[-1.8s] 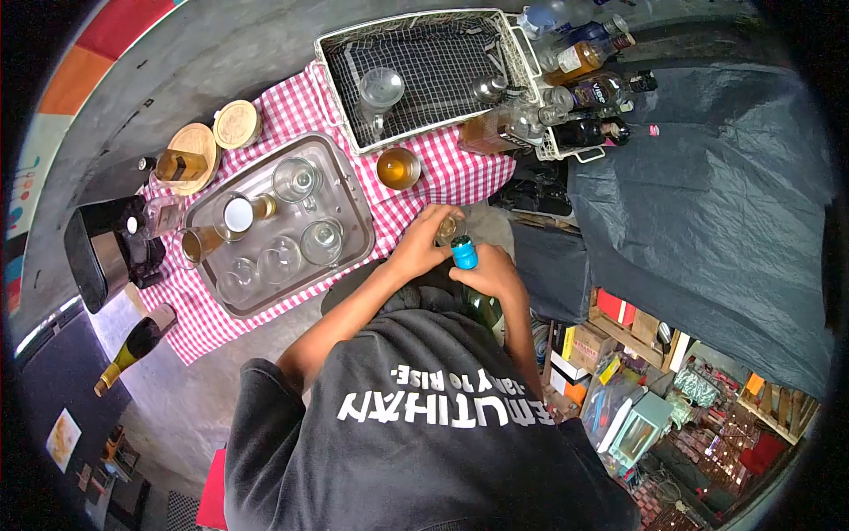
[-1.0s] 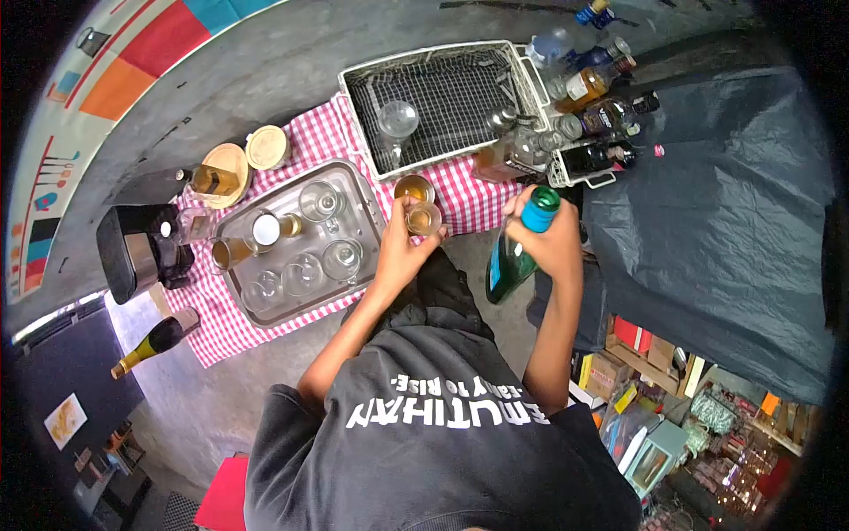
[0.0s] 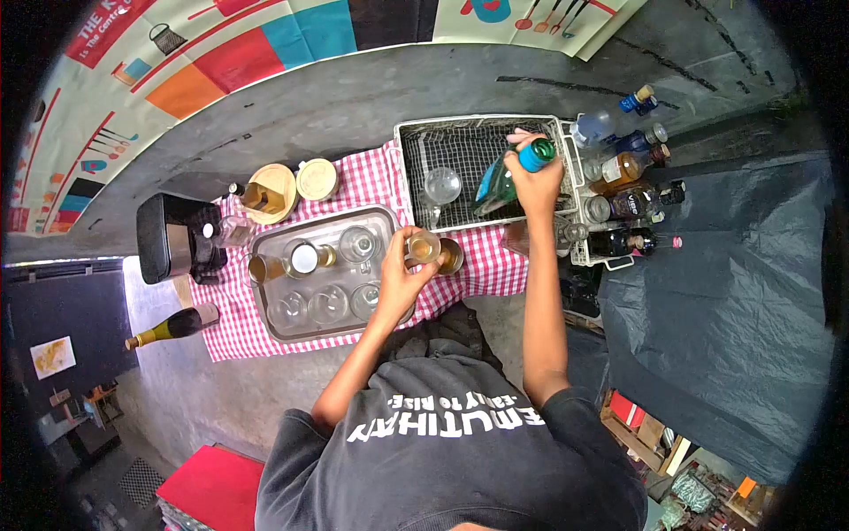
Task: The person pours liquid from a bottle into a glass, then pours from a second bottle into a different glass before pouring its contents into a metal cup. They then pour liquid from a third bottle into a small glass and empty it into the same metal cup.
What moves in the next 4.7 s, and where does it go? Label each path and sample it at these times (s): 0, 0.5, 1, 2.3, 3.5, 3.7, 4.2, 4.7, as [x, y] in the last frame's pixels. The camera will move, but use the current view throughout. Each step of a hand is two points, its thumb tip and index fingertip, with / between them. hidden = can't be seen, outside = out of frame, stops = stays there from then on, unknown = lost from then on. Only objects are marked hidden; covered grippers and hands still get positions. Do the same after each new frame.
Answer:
green glass bottle with blue neck and label: [505, 181] [488, 182] stops
small clear shot glass: [422, 248] [421, 244] [424, 247] [472, 287] [494, 283] [495, 287] [498, 297] [501, 304]
metal cup: [448, 256] [448, 256] [448, 256] [448, 256] [441, 256] [441, 256] [451, 264] [464, 290]
left hand: [440, 260]/[420, 233] [439, 256]/[420, 228] [442, 260]/[425, 228] [467, 306]/[459, 266] [454, 273]/[427, 240] [452, 272]/[428, 237] [458, 285]/[437, 244] [471, 316]/[455, 265]
right hand: [508, 152]/[519, 150] [488, 157]/[497, 153] [486, 171]/[527, 150] [461, 292]/[480, 274] [477, 288]/[499, 273] [477, 291]/[500, 276] [478, 303]/[502, 283] [481, 314]/[506, 290]

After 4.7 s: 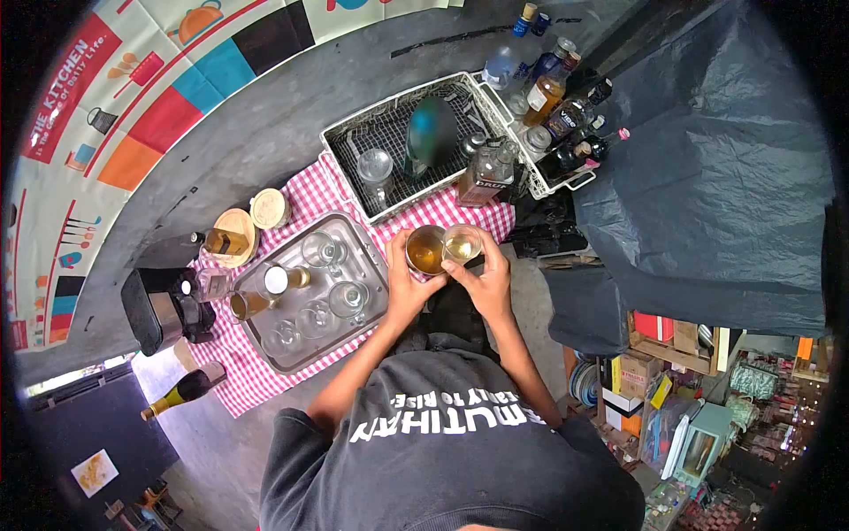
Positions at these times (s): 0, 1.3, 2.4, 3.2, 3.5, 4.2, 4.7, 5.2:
small clear shot glass: [460, 246] [433, 269] [432, 272] [431, 277] [433, 278] hidden hidden [435, 268]
metal cup: [426, 251] [422, 271] [421, 272] [419, 275] [421, 275] [426, 276] [423, 273] [424, 265]
left hand: [442, 273]/[407, 230] [439, 288]/[412, 246] [437, 292]/[413, 249] [438, 295]/[411, 252] [441, 296]/[413, 252] [443, 294]/[417, 251] [442, 292]/[415, 247] [442, 284]/[412, 241]
right hand: [443, 262]/[460, 230] [425, 284]/[444, 251] [425, 285]/[441, 253] [423, 290]/[438, 262] [425, 292]/[441, 264] unknown

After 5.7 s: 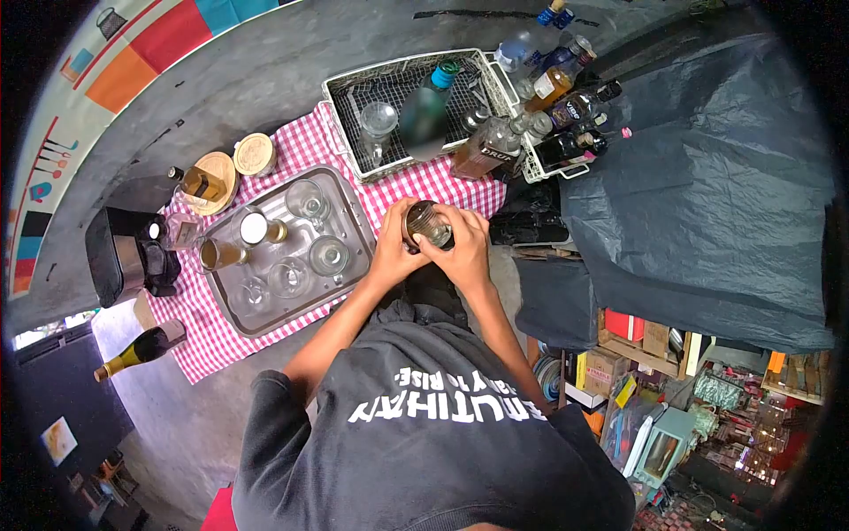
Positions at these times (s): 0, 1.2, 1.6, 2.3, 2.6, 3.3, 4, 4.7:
small clear shot glass: [434, 227] [432, 229] [432, 229] [446, 216] [446, 202] [452, 186] [427, 172] [412, 166]
metal cup: [418, 226] [417, 225] [412, 220] [412, 206] [400, 198] [396, 187] [405, 176] [405, 176]
left hand: [435, 245]/[410, 198] [433, 246]/[412, 200] [427, 245]/[404, 201] [424, 232]/[393, 188] [411, 224]/[379, 186] [404, 207]/[373, 175] [433, 209]/[389, 178] [430, 176]/[407, 153]
right hand: [423, 236]/[437, 209] [422, 236]/[437, 207] [419, 237]/[436, 209] [432, 225]/[447, 197] [436, 210]/[449, 185] [442, 199]/[451, 169] [428, 189]/[423, 156] [428, 165]/[423, 140]

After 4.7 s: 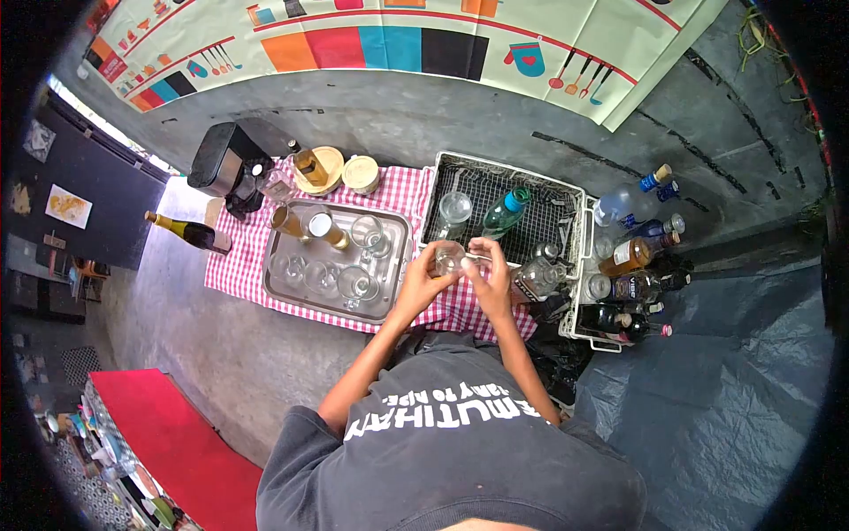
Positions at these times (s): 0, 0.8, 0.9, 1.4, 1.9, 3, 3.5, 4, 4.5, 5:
green glass bottle with blue neck and label: [503, 216] [504, 216] [504, 214] [502, 215] [509, 205] [498, 313] [492, 338] [493, 342] [496, 350] [499, 355]
small clear shot glass: [448, 259] [440, 236] [441, 234] [437, 238] [421, 240] [425, 263] [454, 290] [462, 294] [465, 304] [466, 306]
left hand: [457, 275]/[453, 247] [455, 248]/[444, 224] [455, 245]/[443, 220] [450, 251]/[440, 223] [434, 251]/[425, 226] [440, 274]/[428, 247] [457, 305]/[457, 272] [467, 308]/[465, 277] [472, 317]/[468, 288] [476, 321]/[473, 292]
right hand: [459, 265]/[469, 244] [497, 198]/[514, 191] [496, 196]/[514, 192] [496, 198]/[505, 194] [506, 188]/[514, 182] [480, 312]/[482, 295] [464, 326]/[478, 321] [473, 334]/[480, 321] [476, 342]/[485, 332] [478, 346]/[490, 339]

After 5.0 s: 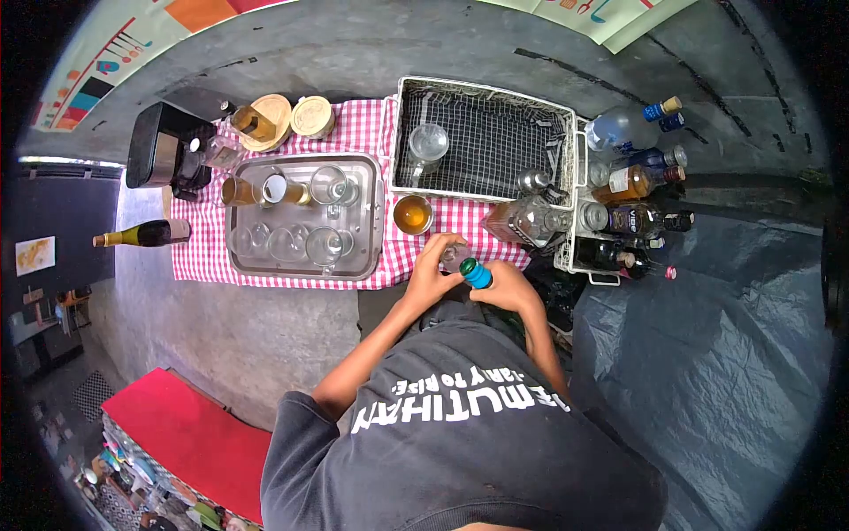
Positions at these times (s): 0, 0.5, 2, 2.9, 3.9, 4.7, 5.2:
green glass bottle with blue neck and label: [495, 301] [497, 305] [499, 312] [505, 318] [510, 319] stops
small clear shot glass: [455, 258] [457, 259] [460, 263] [465, 268] [472, 270] stops
left hand: [468, 273]/[461, 240] [467, 272]/[463, 242] [468, 278]/[467, 249] [468, 284]/[473, 253] [472, 286]/[480, 256] stops
right hand: [473, 298]/[484, 288] [475, 301]/[486, 291] [475, 304]/[487, 298] [478, 310]/[491, 303] [485, 311]/[498, 305] stops

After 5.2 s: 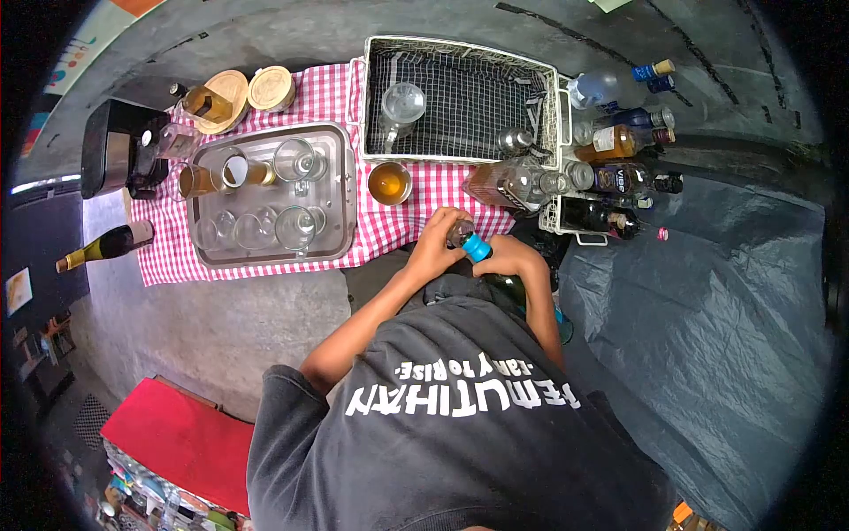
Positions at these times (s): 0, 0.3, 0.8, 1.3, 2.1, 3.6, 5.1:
green glass bottle with blue neck and label: [503, 283] [504, 281] [508, 268] [528, 248] [508, 124] [463, 107] [461, 107]
small clear shot glass: [460, 234] [459, 233] [450, 225] [413, 200] [354, 188] [368, 177] [421, 226]
left hand: [462, 251]/[468, 217] [464, 249]/[468, 215] [463, 240]/[446, 205] [435, 214]/[411, 179] [376, 196]/[349, 169] [392, 185]/[361, 159] [386, 217]/[359, 177]
right hand: [476, 276]/[488, 266] [475, 276]/[489, 266] [483, 265]/[489, 256] [525, 233]/[536, 225] [507, 94]/[520, 85] [459, 75]/[510, 59] [405, 234]/[435, 214]

